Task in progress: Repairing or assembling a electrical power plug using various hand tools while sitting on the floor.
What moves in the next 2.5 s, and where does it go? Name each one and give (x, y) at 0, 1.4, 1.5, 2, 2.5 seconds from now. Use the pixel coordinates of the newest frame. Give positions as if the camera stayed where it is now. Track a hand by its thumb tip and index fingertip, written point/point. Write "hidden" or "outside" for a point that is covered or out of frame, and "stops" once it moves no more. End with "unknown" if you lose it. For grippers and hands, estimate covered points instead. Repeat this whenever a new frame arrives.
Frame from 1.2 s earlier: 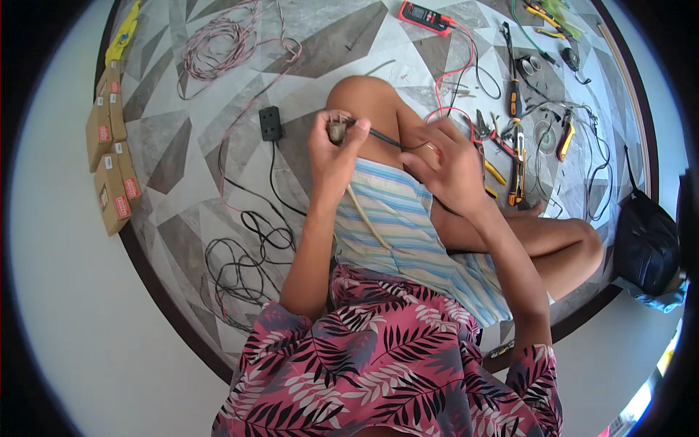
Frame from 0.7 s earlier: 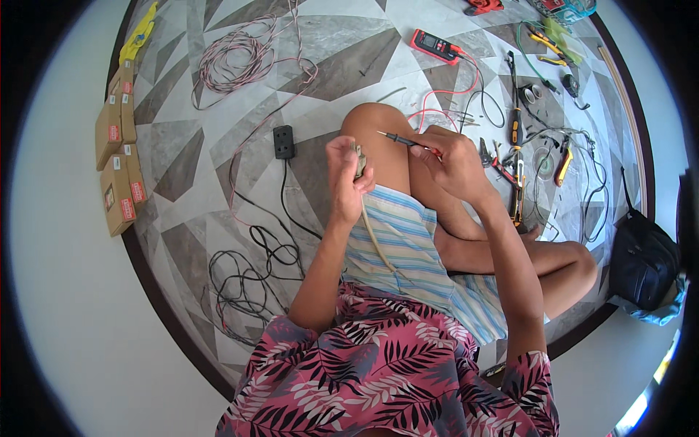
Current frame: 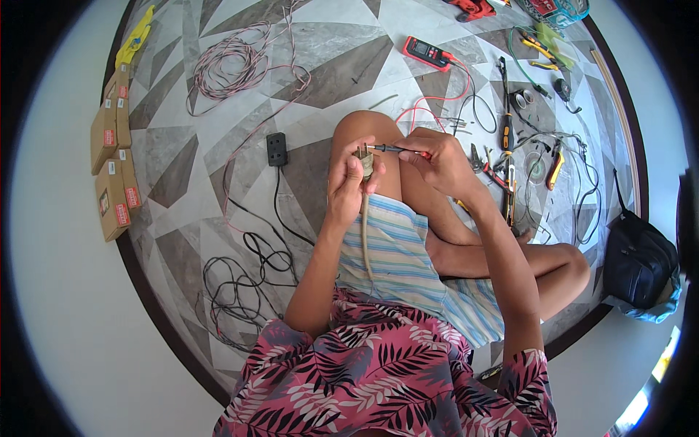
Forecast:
power plug with beige cord: (365, 165) (355, 150) stops
black multimeter probe: (391, 149) (378, 139) stops
red multimeter probe: (423, 155) (411, 289) (410, 291) (415, 290) (415, 288)
left hand: (350, 156)/(372, 141) (343, 144)/(358, 128) stops
right hand: (407, 156)/(400, 145) (403, 293)/(404, 281) (400, 295)/(402, 281) (404, 288)/(406, 282) (406, 288)/(408, 283)

